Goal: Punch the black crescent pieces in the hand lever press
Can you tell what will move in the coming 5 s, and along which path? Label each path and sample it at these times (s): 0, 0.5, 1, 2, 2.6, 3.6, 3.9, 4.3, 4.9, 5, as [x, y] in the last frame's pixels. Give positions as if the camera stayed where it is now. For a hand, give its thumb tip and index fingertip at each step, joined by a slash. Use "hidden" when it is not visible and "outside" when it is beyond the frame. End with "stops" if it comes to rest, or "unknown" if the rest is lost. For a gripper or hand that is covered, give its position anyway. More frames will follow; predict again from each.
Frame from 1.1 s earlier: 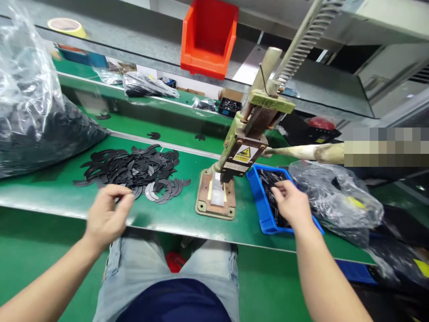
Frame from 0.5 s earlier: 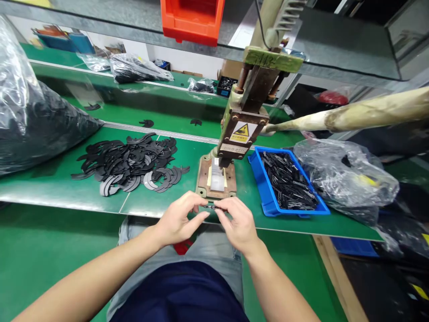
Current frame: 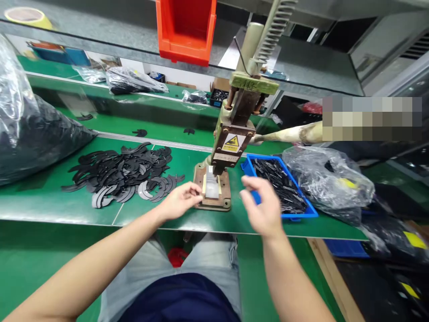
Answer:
tape-wrapped press lever: [310, 133] [289, 156] [264, 172] [263, 171] [264, 173] [263, 174] [262, 171] stops
narrow black plastic strip: [200, 193] [212, 179] stops
black crescent piece: hidden hidden [174, 165] [183, 167] [208, 171] [211, 179] stops
left hand: [203, 198]/[201, 194] [210, 181]/[212, 182] [179, 168]/[181, 166] [190, 170]/[183, 172] [213, 175]/[204, 175] [216, 177]/[210, 175] [177, 171]/[177, 169] [181, 192]/[172, 187] stops
right hand: [245, 191]/[245, 179] [315, 172]/[301, 175] [257, 206]/[260, 213] [260, 206]/[261, 214] stops

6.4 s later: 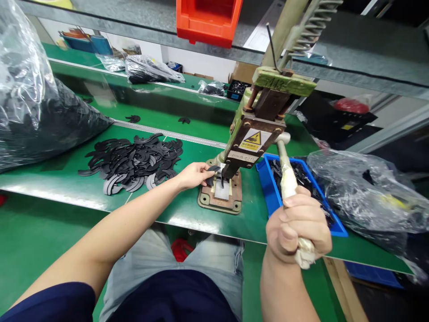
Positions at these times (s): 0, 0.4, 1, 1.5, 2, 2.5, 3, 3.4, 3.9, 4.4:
tape-wrapped press lever: [288, 180] [289, 179] [326, 162] [381, 136] stops
narrow black plastic strip: [223, 179] [223, 179] [223, 179] [217, 190] [218, 204] [214, 202] [230, 211] hidden hidden hidden
black crescent piece: [223, 180] [223, 180] [223, 178] [211, 189] [215, 208] [213, 197] [225, 216] hidden hidden hidden
black crescent piece: [212, 174] [214, 174] [214, 176] [201, 187] [203, 203] [210, 198] [218, 214] hidden hidden hidden
left hand: [217, 174]/[211, 175] [219, 176]/[211, 176] [222, 176]/[213, 176] [212, 186]/[200, 188] [217, 202]/[202, 202] [214, 203]/[203, 206] [223, 206]/[215, 210] [199, 201]/[195, 206] [199, 203]/[195, 208] [199, 206]/[195, 210]
right hand: [290, 225]/[282, 228] [292, 225]/[286, 231] [371, 195]/[405, 162] [222, 201]/[226, 189] [213, 204]/[214, 203] [215, 209]/[212, 208] [238, 213]/[235, 210] [266, 152]/[269, 154] [288, 131]/[293, 133] [284, 186]/[289, 182]

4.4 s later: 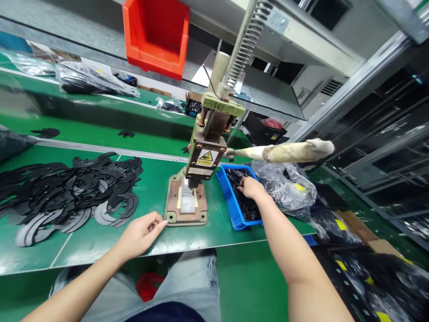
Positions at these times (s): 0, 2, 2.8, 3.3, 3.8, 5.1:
tape-wrapped press lever: [273, 154] [273, 154] [267, 167] [236, 188] [233, 182] [234, 186]
narrow black plastic strip: [239, 185] [150, 233] [185, 192] stops
black crescent piece: hidden hidden hidden hidden [115, 191] [179, 188]
left hand: [165, 223]/[160, 229] [159, 230]/[145, 232] [180, 192]/[183, 190] [182, 192]/[186, 192] [117, 196]/[123, 195] [184, 187]/[175, 190]

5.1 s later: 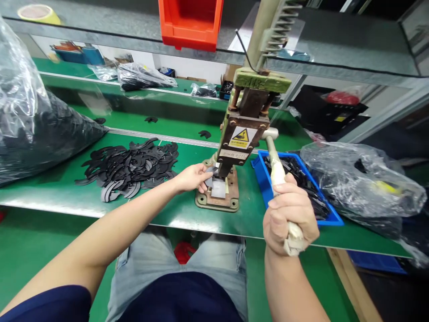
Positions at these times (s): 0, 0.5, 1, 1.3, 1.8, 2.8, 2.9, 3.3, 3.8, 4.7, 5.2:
tape-wrapped press lever: [278, 174] [278, 172] [279, 169] [277, 169] [276, 170] [277, 171] [277, 171] [276, 171] [276, 171] [340, 115] [353, 124]
narrow black plastic strip: [219, 179] [219, 179] [219, 179] [219, 179] [219, 179] [219, 179] [219, 179] [219, 179] [219, 179] [213, 179] [211, 204]
black crescent piece: [210, 174] [215, 175] [219, 178] [218, 178] [218, 178] [218, 178] [218, 178] [218, 178] [218, 178] [213, 178] [211, 204]
black crescent piece: hidden hidden hidden hidden [158, 182] [209, 174] [210, 173] [210, 174] [209, 176] [204, 178] [197, 203]
left hand: [216, 173]/[207, 176] [221, 177]/[218, 175] [216, 186]/[218, 184] [171, 189]/[167, 185] [162, 189]/[156, 190] [214, 173]/[209, 175] [214, 174]/[209, 175] [218, 176]/[207, 175] [218, 174]/[209, 174] [214, 173]/[202, 176] [211, 201]/[196, 202]
right hand: [273, 211]/[273, 217] [276, 209]/[276, 219] [273, 209]/[274, 215] [272, 209]/[275, 215] [272, 208]/[275, 215] [276, 211]/[275, 215] [276, 210]/[276, 215] [277, 208]/[278, 216] [276, 211]/[276, 217] [324, 153]/[374, 112] [206, 204]/[207, 202]

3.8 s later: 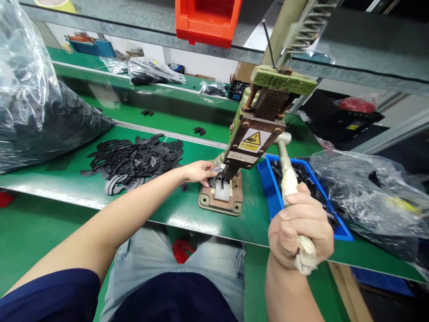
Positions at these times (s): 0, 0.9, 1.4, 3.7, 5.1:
tape-wrapped press lever: [289, 180] [375, 123] [394, 135] stops
narrow black plastic strip: [223, 180] [218, 181] [216, 207] hidden hidden
black crescent piece: [222, 181] [218, 180] [215, 208] hidden hidden
black crescent piece: [214, 177] [209, 179] [201, 205] hidden hidden
left hand: [224, 176]/[213, 175] [219, 175]/[207, 177] [216, 205]/[200, 204] [200, 214]/[196, 217] [214, 231]/[214, 223]
right hand: [287, 224]/[286, 229] [351, 165]/[421, 123] [210, 207]/[211, 205] unknown

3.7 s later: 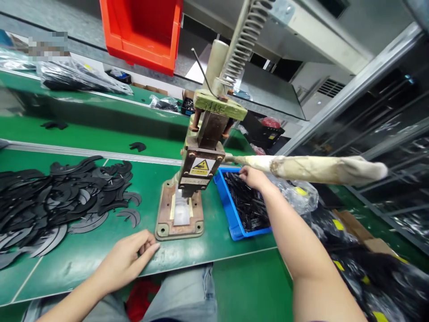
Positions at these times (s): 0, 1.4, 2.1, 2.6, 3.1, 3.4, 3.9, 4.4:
tape-wrapped press lever: [285, 167] [285, 167] [285, 167] [254, 206] [238, 200] [232, 197] stops
narrow black plastic strip: hidden [183, 259] [175, 204] [181, 201] stops
black crescent piece: hidden hidden hidden hidden [131, 195] [137, 196] [144, 192] [155, 193]
left hand: [156, 247]/[151, 252] [172, 267]/[171, 256] [174, 206]/[170, 205] [178, 202]/[180, 203] [131, 193]/[139, 186] [131, 199]/[136, 193] [141, 194]/[140, 193] [156, 197]/[149, 199]

